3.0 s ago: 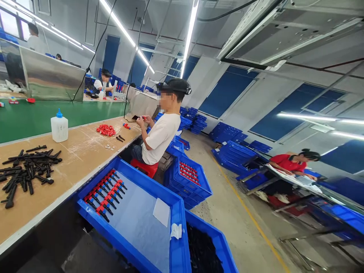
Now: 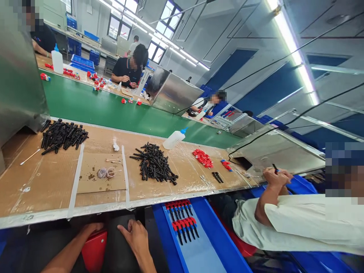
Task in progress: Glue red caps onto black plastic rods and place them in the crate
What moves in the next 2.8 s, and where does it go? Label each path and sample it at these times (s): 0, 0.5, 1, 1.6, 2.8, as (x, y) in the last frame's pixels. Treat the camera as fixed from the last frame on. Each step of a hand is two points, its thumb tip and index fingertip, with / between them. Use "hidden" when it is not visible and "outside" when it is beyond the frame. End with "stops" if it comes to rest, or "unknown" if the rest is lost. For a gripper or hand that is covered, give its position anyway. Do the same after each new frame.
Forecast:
black plastic rod: hidden hidden hidden (177, 177) (133, 211)
right hand: (120, 224)/(128, 234) (121, 247)/(130, 259) (183, 176)/(186, 174) (177, 177)/(178, 174) (136, 207)/(133, 202)

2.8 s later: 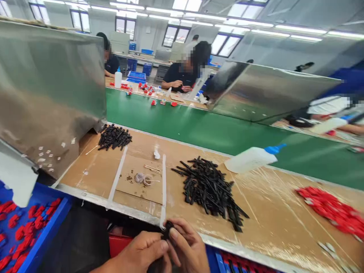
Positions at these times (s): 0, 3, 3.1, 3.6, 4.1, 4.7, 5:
black plastic rod: (167, 231) (173, 231) (172, 228) (153, 216) (133, 190) (139, 190) (139, 190)
left hand: (166, 237)/(178, 266) (173, 233)/(163, 253) (171, 230)/(161, 248) (152, 214)/(156, 229) (134, 186)/(137, 196) (138, 186)/(143, 194) (138, 186)/(143, 194)
right hand: (171, 228)/(168, 220) (192, 233)/(194, 231) (183, 233)/(181, 231) (160, 209)/(156, 203) (149, 175)/(148, 174) (162, 180)/(160, 177) (162, 181)/(162, 178)

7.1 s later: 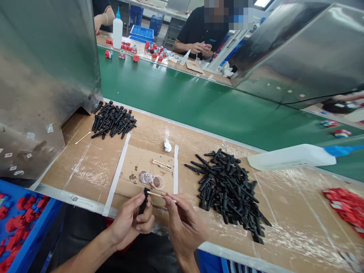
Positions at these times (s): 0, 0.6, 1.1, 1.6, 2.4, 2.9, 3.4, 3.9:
black plastic rod: (144, 200) (144, 201) (143, 201) (143, 201) (143, 201) (143, 205) (142, 210) (142, 206)
wooden cotton swab: (162, 197) (162, 197) (161, 197) (161, 196) (163, 185) stops
crumpled white tissue: (168, 146) (168, 146) (168, 146) (168, 146) (168, 146) (180, 146) (152, 201) (167, 202)
right hand: (167, 200)/(166, 196) (166, 201)/(166, 198) (165, 201)/(164, 197) (165, 200)/(165, 197) (175, 181)/(175, 169) (174, 149)/(173, 147) (154, 204)/(148, 202) (165, 201)/(162, 201)

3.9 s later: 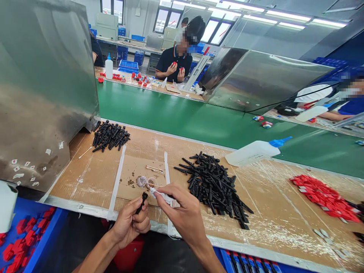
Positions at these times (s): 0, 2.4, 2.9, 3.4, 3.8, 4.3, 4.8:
black plastic rod: (142, 202) hidden hidden (117, 255) (144, 238) (146, 235) (142, 262)
crumpled white tissue: (160, 196) (159, 149) stops
red cap with blue collar: hidden hidden hidden (73, 229) (133, 207) (140, 208) (152, 237)
left hand: (142, 196)/(144, 208) (107, 254)/(107, 268) (15, 238)/(15, 236) (57, 240)/(67, 232) (136, 212)/(139, 219) (144, 210)/(147, 215) unknown

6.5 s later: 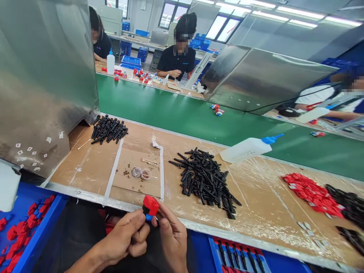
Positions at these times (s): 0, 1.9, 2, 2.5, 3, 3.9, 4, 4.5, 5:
black plastic rod: (142, 221) outside outside outside outside hidden hidden hidden hidden
red cap with blue collar: (150, 206) (226, 265) (226, 265) (226, 265) (226, 265) hidden hidden hidden hidden
black plastic rod: hidden hidden hidden (259, 208) (149, 198) (136, 200) (139, 195) (138, 190) (139, 189)
right hand: (160, 219)/(155, 200) outside (307, 238)/(306, 232) (274, 217)/(242, 208) (163, 214)/(159, 214) (158, 177)/(158, 172) (156, 177)/(154, 173) (153, 171)/(152, 169) (162, 175)/(163, 173)

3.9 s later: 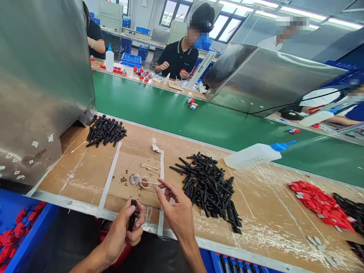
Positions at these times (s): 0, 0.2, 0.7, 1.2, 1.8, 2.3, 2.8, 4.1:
wooden cotton swab: (151, 183) (151, 182) (149, 178) (157, 181) (158, 181) (151, 191) (149, 191) (149, 194)
black plastic rod: (133, 215) (136, 208) (135, 202) stops
left hand: (139, 204)/(143, 212) (139, 205)/(144, 214) (136, 195)/(141, 207) stops
right hand: (158, 187)/(158, 180) (156, 187)/(154, 181) (152, 180)/(151, 177) (162, 185)/(163, 181) (163, 185)/(164, 183) (156, 196)/(157, 192) (155, 196)/(156, 193) (154, 201)/(154, 196)

